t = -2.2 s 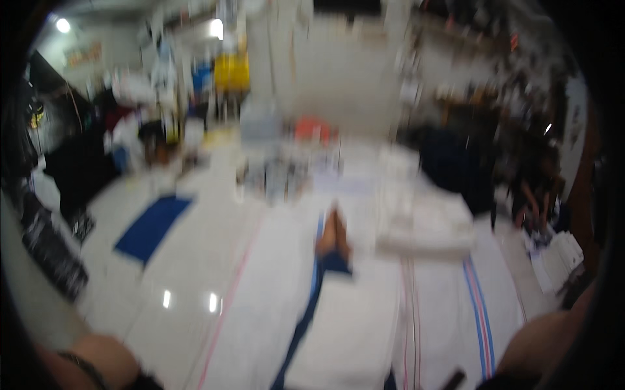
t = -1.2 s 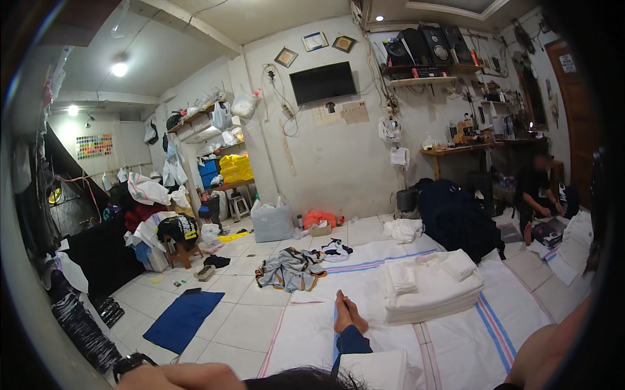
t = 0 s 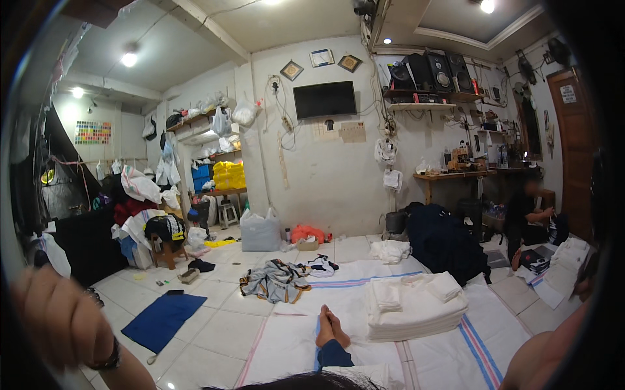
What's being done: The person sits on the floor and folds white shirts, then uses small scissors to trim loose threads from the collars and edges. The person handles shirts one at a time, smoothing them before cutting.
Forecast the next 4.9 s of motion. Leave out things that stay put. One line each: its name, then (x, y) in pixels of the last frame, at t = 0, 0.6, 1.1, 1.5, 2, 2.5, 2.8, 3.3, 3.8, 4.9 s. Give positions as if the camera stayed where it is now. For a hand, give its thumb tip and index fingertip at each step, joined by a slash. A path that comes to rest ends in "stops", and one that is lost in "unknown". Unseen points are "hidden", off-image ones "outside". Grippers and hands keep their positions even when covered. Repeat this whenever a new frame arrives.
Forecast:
white shirt: (356, 376) (356, 376) (356, 376) (356, 376) (356, 376) (356, 376) (356, 376) outside outside outside
right hand: (455, 308)/(476, 266) (521, 302)/(546, 247) (549, 302)/(575, 237) (562, 307)/(586, 240) (535, 330)/(555, 268) (464, 387)/(468, 339) outside outside outside outside

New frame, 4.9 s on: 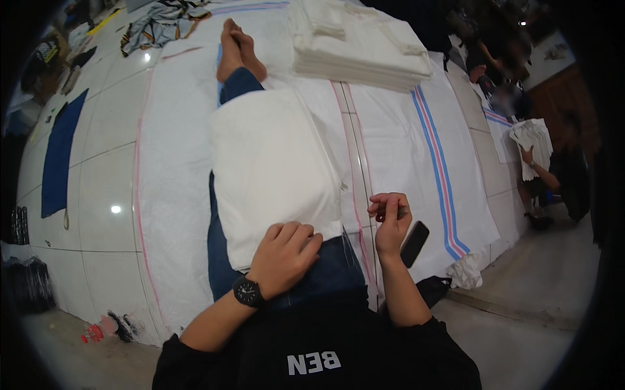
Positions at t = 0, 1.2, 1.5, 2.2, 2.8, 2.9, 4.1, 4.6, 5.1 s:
small red thread snips: (381, 209) (337, 210) (324, 210) (309, 214) (295, 224) (295, 223) (380, 236) (311, 239) (277, 221)
left hand: (309, 254)/(313, 238) (233, 185)/(239, 180) (234, 181)/(233, 172) (288, 214)/(283, 206) (282, 222)/(278, 219) (282, 221)/(279, 218) (316, 233)/(313, 230) (218, 216)/(218, 204) (263, 224)/(256, 216)
right hand: (390, 195)/(377, 200) (288, 213)/(289, 207) (304, 210)/(301, 208) (302, 223)/(308, 192) (305, 232)/(301, 215) (305, 231)/(301, 215) (368, 218)/(370, 212) (305, 252)/(300, 225) (279, 225)/(279, 206)

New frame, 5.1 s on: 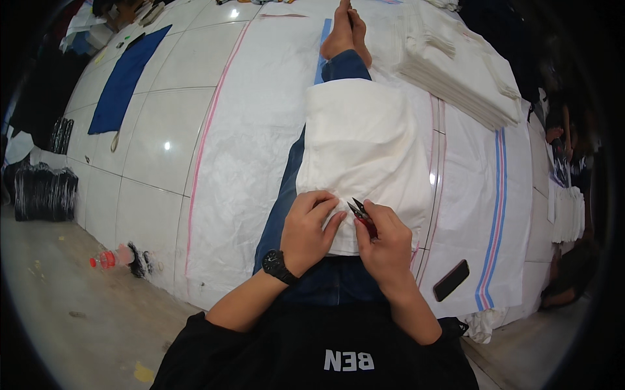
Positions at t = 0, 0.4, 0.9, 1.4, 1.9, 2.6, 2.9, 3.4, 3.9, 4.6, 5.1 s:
small red thread snips: (363, 216) (354, 213) (353, 212) (382, 220) (389, 227) (388, 211) (376, 216) (362, 203) (414, 228) (468, 221) (384, 244)
left hand: (341, 213)/(337, 203) (337, 210)/(335, 206) (334, 211)/(335, 207) (250, 203)/(255, 203) (305, 199)/(306, 165) (369, 194)/(367, 186) (358, 186)/(353, 189) (349, 184)/(350, 185) (215, 189)/(216, 186) (387, 248)/(390, 240) (370, 226)/(370, 221)
right hand: (358, 220)/(365, 201) (359, 220)/(360, 206) (359, 223)/(359, 206) (372, 226)/(377, 209) (371, 223)/(376, 218) (376, 217)/(389, 199) (375, 222)/(383, 208) (370, 218)/(372, 201) (388, 222)/(403, 204) (452, 209)/(454, 198) (362, 236)/(386, 223)

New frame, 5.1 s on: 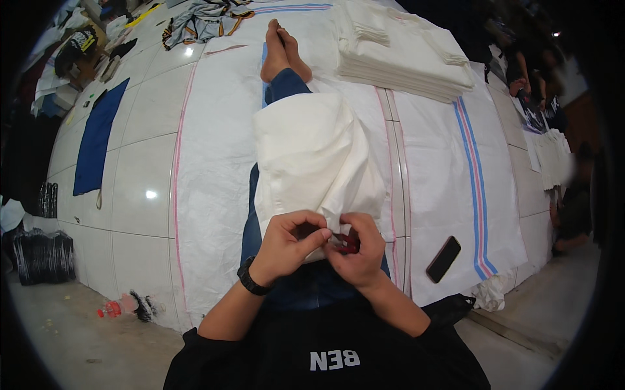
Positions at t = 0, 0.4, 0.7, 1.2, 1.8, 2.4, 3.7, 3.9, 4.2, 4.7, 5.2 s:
small red thread snips: (347, 242) (374, 223) (375, 219) (422, 225) (401, 253) (373, 213) (333, 247) (351, 232) (323, 216) (312, 220) (304, 215)
left hand: (326, 228)/(326, 224) (275, 180)/(274, 171) (261, 175)/(260, 160) (232, 175)/(222, 148) (344, 229)/(343, 229) (292, 183)/(294, 171) (253, 191)/(257, 179) (260, 207)/(260, 194) (294, 216)/(288, 202) (289, 215)/(287, 210) (288, 214)/(285, 210)
right hand: (323, 240)/(343, 222) (359, 220)/(356, 220) (367, 208)/(363, 215) (420, 209)/(411, 214) (381, 244)/(397, 230) (349, 214)/(348, 213) (326, 243)/(327, 225) (332, 243)/(339, 216) (311, 222)/(314, 199) (311, 225)/(308, 209) (311, 224)/(304, 206)

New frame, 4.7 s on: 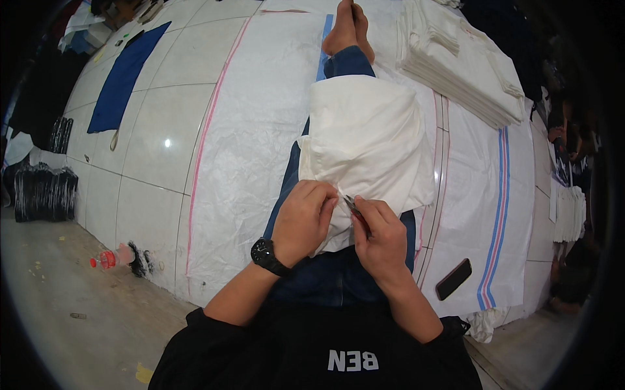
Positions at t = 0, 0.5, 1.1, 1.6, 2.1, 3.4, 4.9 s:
small red thread snips: (356, 213) (350, 205) (358, 213) (380, 213) (384, 214) (357, 235) (390, 212)
left hand: (333, 201)/(333, 195) (333, 200)/(332, 195) (293, 189)/(297, 189) (292, 187)/(290, 179) (217, 202)/(214, 199) (233, 195)/(231, 183) (343, 194)/(353, 180)
right hand: (355, 217)/(356, 199) (355, 216)/(354, 196) (357, 218)/(360, 198) (364, 215)/(374, 197) (368, 217)/(376, 199) (356, 235)/(358, 218) (378, 211)/(388, 199)

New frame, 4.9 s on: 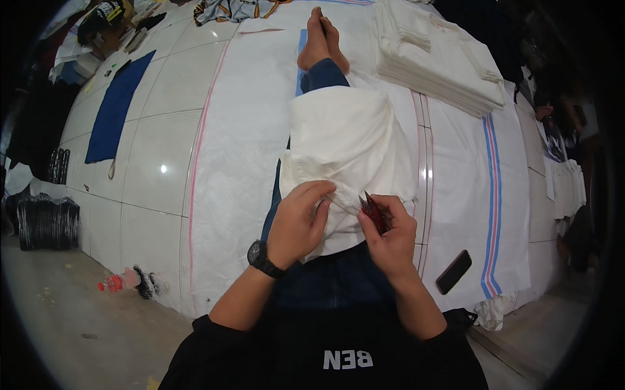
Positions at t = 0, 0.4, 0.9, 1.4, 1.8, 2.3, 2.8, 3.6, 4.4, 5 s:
small red thread snips: (373, 213) (375, 212) (350, 201) (380, 210) (369, 214) (355, 209) (369, 196) (371, 202) (356, 210) (367, 203)
left hand: (325, 201)/(333, 186) (345, 190)/(342, 184) (334, 192)/(333, 187) (226, 213)/(223, 204) (338, 203)/(341, 194) (279, 203)/(276, 196) (331, 200)/(321, 185) (340, 183)/(335, 176) (326, 191)/(323, 189) (236, 214)/(235, 207)
right hand: (361, 213)/(370, 201) (363, 212)/(371, 200) (358, 216)/(355, 199) (366, 213)/(373, 196) (364, 218)/(368, 202) (358, 217)/(362, 200) (359, 201)/(363, 190) (358, 204)/(364, 192) (349, 214)/(353, 199) (355, 207)/(360, 191)

